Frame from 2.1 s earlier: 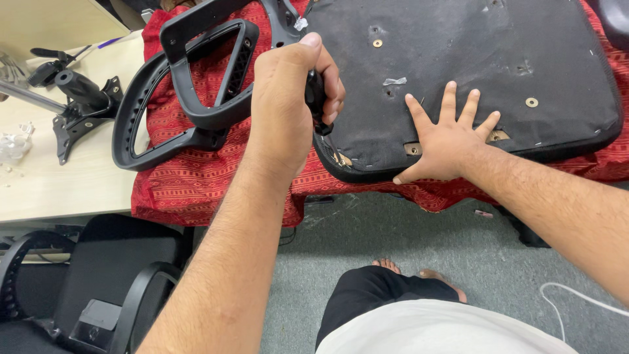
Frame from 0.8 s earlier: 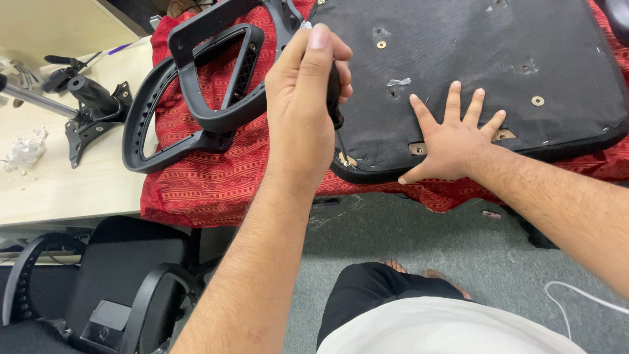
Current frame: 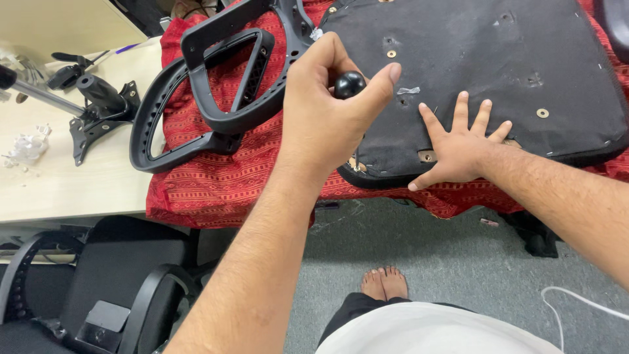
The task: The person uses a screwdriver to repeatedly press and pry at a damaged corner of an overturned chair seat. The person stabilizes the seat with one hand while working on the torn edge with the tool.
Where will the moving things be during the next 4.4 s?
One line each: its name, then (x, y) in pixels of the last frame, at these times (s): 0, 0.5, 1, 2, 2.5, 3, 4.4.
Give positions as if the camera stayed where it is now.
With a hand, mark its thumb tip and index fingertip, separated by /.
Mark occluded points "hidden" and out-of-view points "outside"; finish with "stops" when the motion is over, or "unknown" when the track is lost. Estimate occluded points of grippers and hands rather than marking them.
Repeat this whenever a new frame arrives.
black-handled screwdriver: (349, 93) (329, 90) (335, 123) (332, 116) (331, 113) (341, 113) (339, 108)
left hand: (395, 72)/(347, 90) (391, 52)/(368, 91) (339, 52)/(345, 99) (336, 45)/(338, 91) (336, 42)/(338, 90) (363, 64)/(356, 95) (349, 48)/(347, 82)

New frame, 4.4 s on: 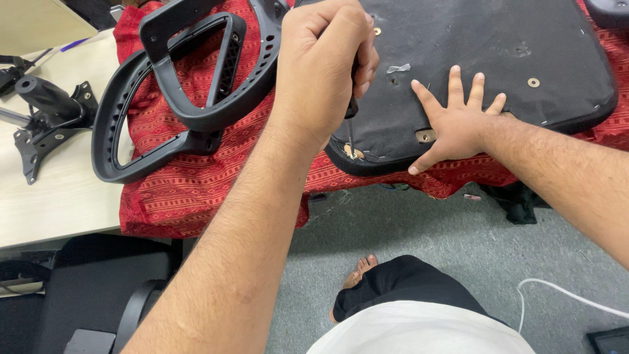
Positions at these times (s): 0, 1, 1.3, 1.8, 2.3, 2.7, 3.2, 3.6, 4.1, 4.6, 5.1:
black-handled screwdriver: (352, 93) (339, 41) (367, 74) (336, 75) (338, 78) (341, 78) (335, 48) (321, 44) (338, 79) (346, 54) (321, 54)
left hand: (361, 22)/(361, 62) outside/(377, 45) outside/(394, 25) (368, 7)/(349, 26) (315, 5)/(352, 12) (342, 19)/(352, 9) (390, 19)/(344, 29) outside/(358, 35) (340, 14)/(357, 9) (392, 42)/(341, 56) (379, 10)/(352, 64)

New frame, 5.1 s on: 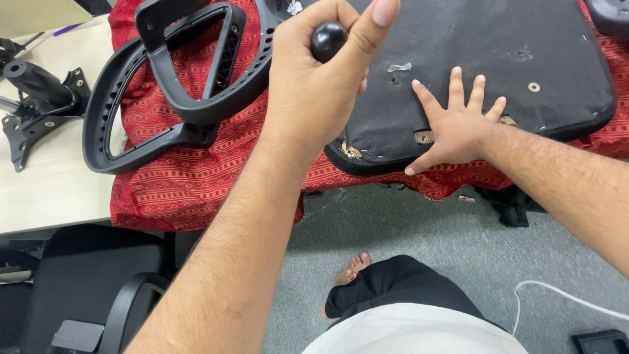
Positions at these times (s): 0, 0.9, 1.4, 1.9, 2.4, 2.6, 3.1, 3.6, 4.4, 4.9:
black-handled screwdriver: (330, 49) (355, 80) (352, 77) (364, 79) (356, 81) (353, 82) (370, 80) (358, 83) (357, 23) (345, 43)
left hand: (394, 6)/(361, 62) outside/(373, 62) outside/(368, 60) outside/(383, 68) (366, 2)/(376, 70) (359, 5)/(370, 72) outside/(390, 69) (369, 2)/(373, 70) outside/(397, 14) (407, 3)/(370, 52)

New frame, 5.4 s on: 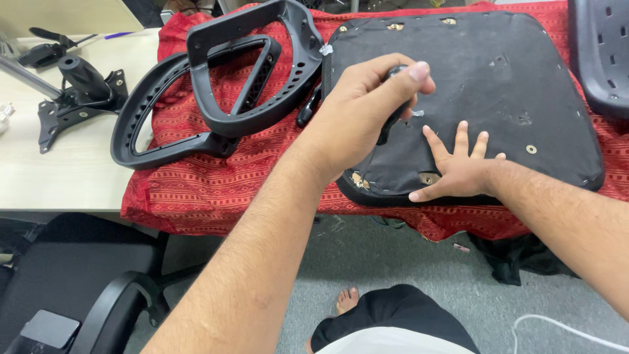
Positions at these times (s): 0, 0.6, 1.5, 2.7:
black-handled screwdriver: (389, 120) (382, 83) (348, 103) (357, 108)
left hand: (423, 71)/(432, 94) (429, 79)/(393, 93) (369, 70)/(376, 94) (388, 97)/(369, 132)

